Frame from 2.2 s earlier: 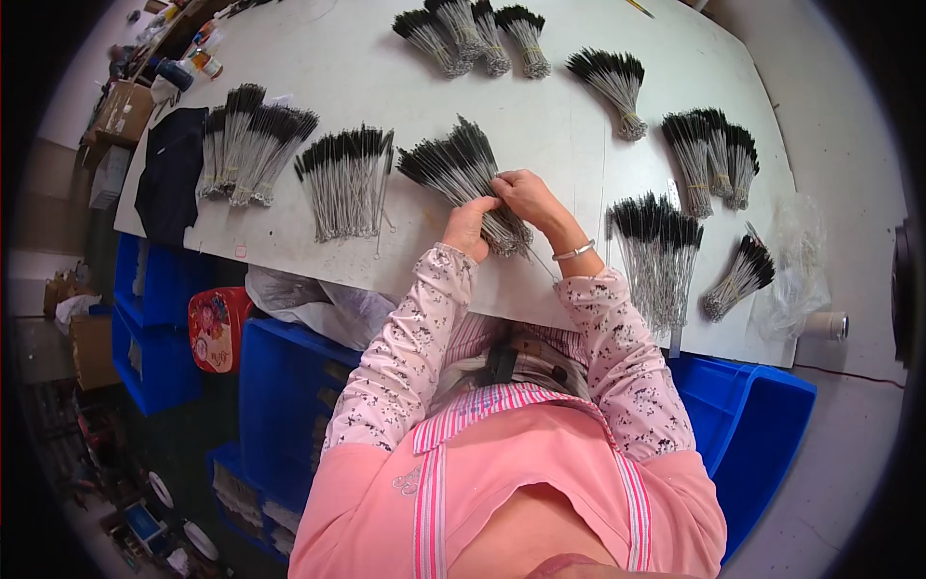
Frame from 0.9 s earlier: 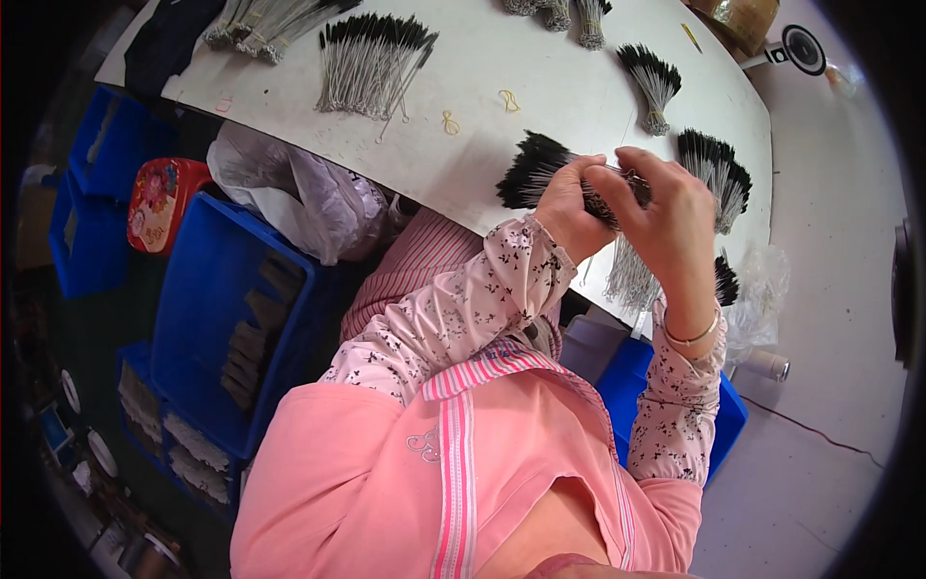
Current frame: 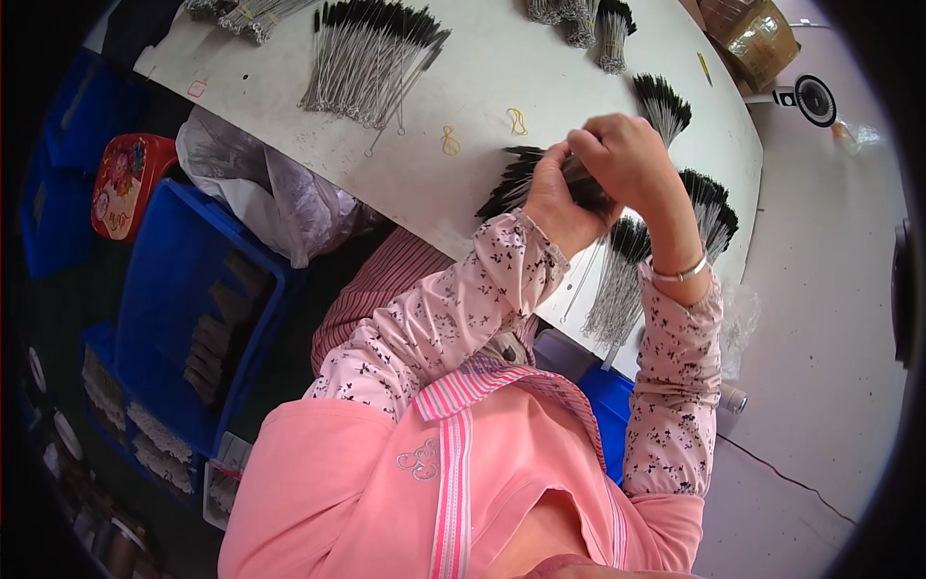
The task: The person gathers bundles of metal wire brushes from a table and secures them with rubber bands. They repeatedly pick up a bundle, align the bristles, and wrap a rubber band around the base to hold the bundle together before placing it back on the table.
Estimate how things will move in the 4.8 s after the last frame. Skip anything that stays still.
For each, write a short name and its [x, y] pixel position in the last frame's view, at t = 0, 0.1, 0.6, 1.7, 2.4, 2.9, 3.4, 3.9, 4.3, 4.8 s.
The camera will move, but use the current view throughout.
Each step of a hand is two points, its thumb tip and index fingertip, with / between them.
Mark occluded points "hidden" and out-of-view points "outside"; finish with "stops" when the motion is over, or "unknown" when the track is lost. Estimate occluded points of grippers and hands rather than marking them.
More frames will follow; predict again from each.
bundle of black-tipped wire brushes: [557, 181] [562, 174] [594, 235] [571, 262] [562, 342] [560, 353] [527, 317] [510, 273] [484, 337] [478, 259]
left hand: [571, 137]/[591, 144] [564, 133]/[587, 137] [631, 220]/[642, 229] [614, 268]/[624, 269] [530, 413]/[550, 386] [522, 416]/[552, 393] [524, 393]/[531, 361] [499, 340]/[509, 315] [488, 343]/[509, 346] [504, 273]/[485, 225]
right hand: [581, 132]/[591, 150] [576, 123]/[591, 146] [635, 247]/[644, 239] [601, 274]/[625, 216] [600, 222]/[538, 227] [613, 265]/[545, 245] [710, 205]/[640, 166] [508, 319]/[475, 311] [486, 336]/[472, 303] [459, 283]/[453, 251]

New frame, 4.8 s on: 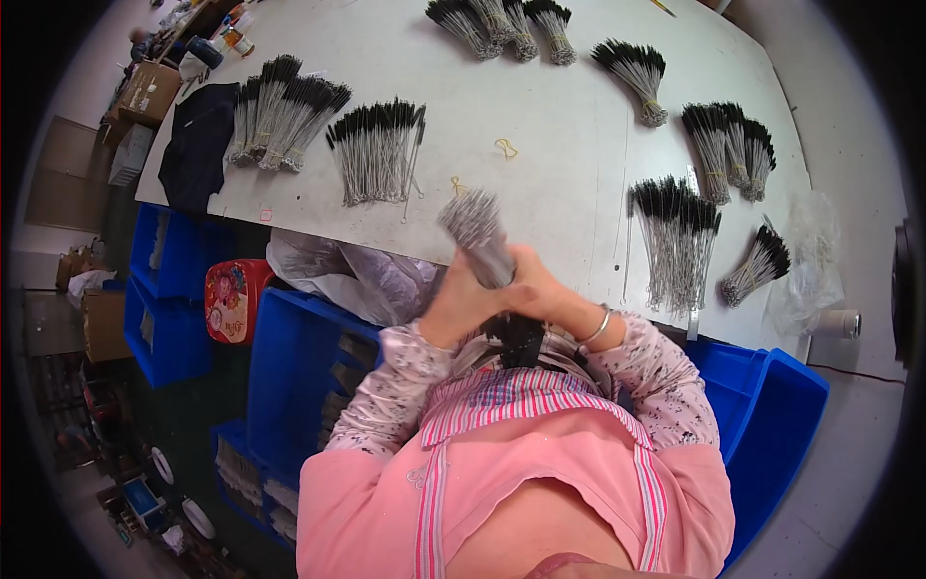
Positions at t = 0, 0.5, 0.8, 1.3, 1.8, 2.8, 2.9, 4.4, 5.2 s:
bundle of black-tipped wire brushes: [495, 268] [456, 297] [418, 300] [427, 304] [446, 299] [492, 301] [493, 301] [427, 246] [478, 244]
yellow rubber band: [506, 148] [506, 148] [506, 148] [480, 182] [478, 230] [512, 266] [514, 269] [447, 231] [475, 204]
left hand: [517, 271]/[497, 241] [459, 275]/[459, 266] [413, 271]/[410, 271] [429, 279]/[441, 253] [451, 284]/[470, 251] [507, 308]/[506, 264] [507, 307]/[506, 263] [456, 243]/[443, 205] [501, 237]/[477, 208]
right hand: [482, 291]/[473, 268] [465, 333]/[465, 282] [470, 215]/[484, 217] [494, 179]/[493, 177] [481, 223]/[482, 232] [478, 241]/[473, 211] [482, 226]/[481, 203] [492, 230]/[508, 234] [498, 197]/[504, 154]

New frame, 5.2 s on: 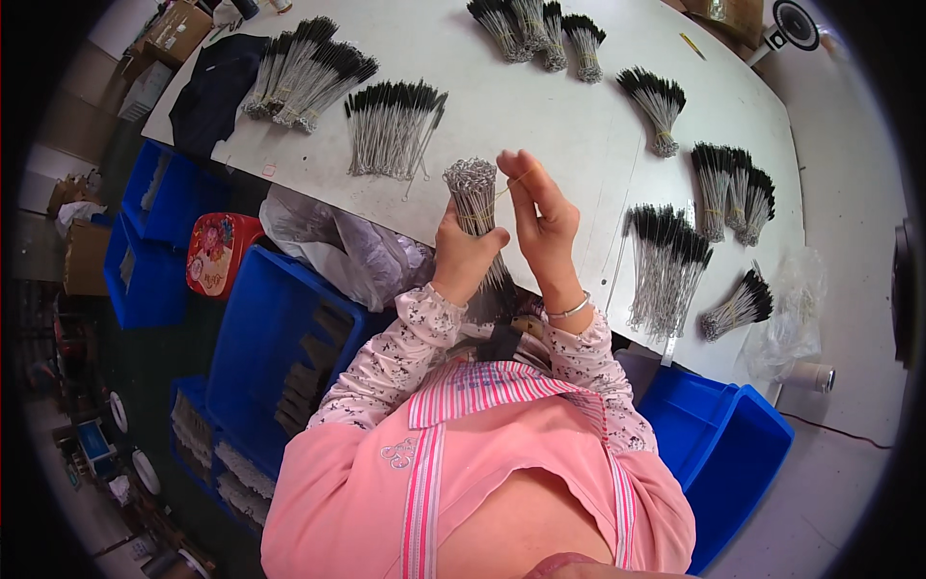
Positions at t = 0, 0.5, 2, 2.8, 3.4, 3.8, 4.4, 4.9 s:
bundle of black-tipped wire brushes: [479, 232] [499, 215] [471, 224] [571, 104] [574, 28] [578, 36] stops
yellow rubber band: [486, 190] [502, 209] [479, 224] hidden hidden hidden hidden hidden
left hand: [502, 230]/[484, 198] [501, 236]/[488, 197] [486, 237]/[481, 207] [463, 273]/[464, 231] [412, 327]/[398, 301] [418, 321]/[409, 305] [305, 378]/[301, 378] [311, 424]/[302, 425]
right hand: [509, 188]/[524, 149] [507, 206]/[522, 163] [556, 214]/[531, 222] [577, 149]/[581, 159] [558, 67]/[580, 47] [545, 67]/[546, 62] [362, 237]/[350, 228] [377, 246]/[371, 236]

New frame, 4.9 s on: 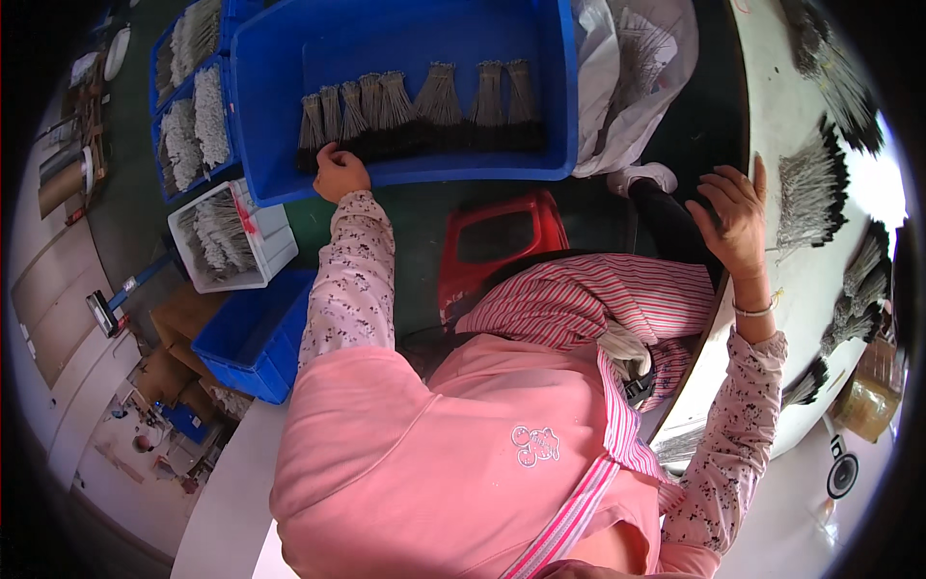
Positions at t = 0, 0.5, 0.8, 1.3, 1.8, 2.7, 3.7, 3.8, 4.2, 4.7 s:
left hand: [346, 157]/[334, 148] [338, 175]/[312, 167] [342, 175]/[315, 165] [346, 168]/[350, 166] [334, 178]/[319, 168] [331, 153]/[328, 155] [492, 68]/[492, 49] [533, 70]/[539, 52] [598, 170]/[605, 145] [488, 98]/[483, 78]
right hand: [696, 202]/[706, 189] [702, 202]/[713, 195] [702, 204]/[714, 198] [702, 203]/[714, 198] [693, 205]/[712, 207] [677, 203]/[691, 203] [676, 179]/[678, 174] [663, 168]/[674, 160] [664, 155]/[681, 143] [811, 360]/[810, 363]

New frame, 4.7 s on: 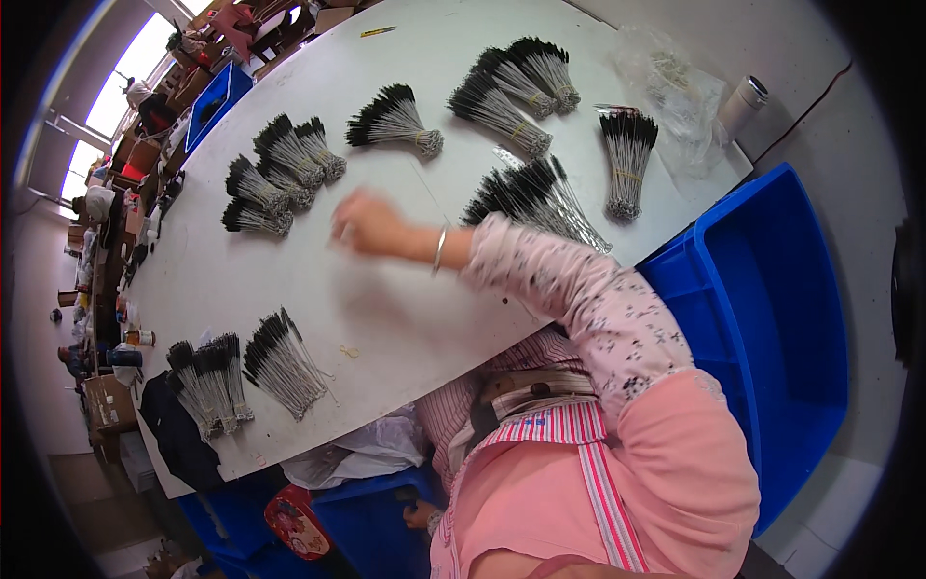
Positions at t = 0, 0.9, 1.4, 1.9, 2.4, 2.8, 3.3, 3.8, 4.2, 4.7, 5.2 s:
bundle of black-tipped wire brushes: [498, 114] [454, 92] [376, 319] [377, 372] [376, 378] [377, 379] [367, 341] [451, 74] [460, 98] [464, 124] [464, 124]
fanned bundle of black-tipped wire brushes: [392, 122] [392, 122] [392, 122] [392, 122] [392, 122] [392, 122] [392, 122] [392, 122] [392, 122] [365, 174] [377, 323]
yellow rubber band: [422, 139] [422, 139] [422, 139] [422, 139] [422, 139] [422, 139] [422, 139] [422, 139] [422, 139] [399, 187] [433, 346]
left hand: [414, 500]/[403, 505] [353, 488]/[342, 493] [373, 362]/[376, 349] [379, 361]/[408, 352] [391, 364]/[404, 367] [386, 360]/[395, 365] [383, 389]/[381, 377] [394, 505]/[389, 505] [420, 515]/[418, 514] [367, 480]/[362, 476] [406, 315]/[422, 300]
right hand: [340, 239]/[342, 236] [463, 100]/[466, 111] [412, 300]/[388, 341] [413, 342]/[392, 398] [423, 347]/[406, 405] [413, 353]/[421, 411] [407, 362]/[410, 353] [461, 107]/[478, 96] [434, 106]/[451, 97] [391, 187]/[401, 183] [432, 321]/[419, 340]

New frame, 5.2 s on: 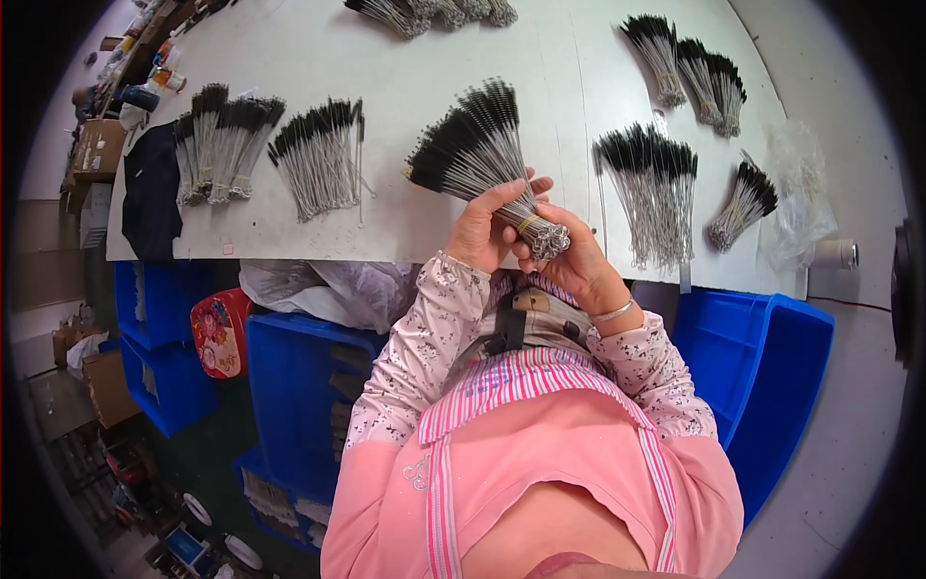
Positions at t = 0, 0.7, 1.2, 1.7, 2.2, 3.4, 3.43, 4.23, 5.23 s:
fanned bundle of black-tipped wire brushes: [485, 166] [474, 196] [476, 201] [451, 181] [431, 167] [343, 210] [347, 212] [324, 241] [306, 255]
yellow rubber band: [530, 226] [500, 258] [507, 254] [509, 245] [473, 201] [468, 242] [464, 243] [436, 282] hidden
left hand: [514, 180]/[530, 178] [503, 221]/[507, 224] [502, 221]/[506, 225] [483, 204]/[480, 203] [452, 159]/[448, 160] [401, 203]/[397, 197] [404, 202]/[402, 197] [392, 252]/[366, 211] [313, 274]/[299, 232]
right hand: [544, 202]/[516, 210] [528, 259]/[519, 250] [524, 250]/[522, 240] [509, 269]/[523, 267] [499, 294]/[512, 285] [473, 250]/[480, 234] [470, 248]/[477, 234] [446, 298]/[449, 304] [435, 241]/[439, 243]

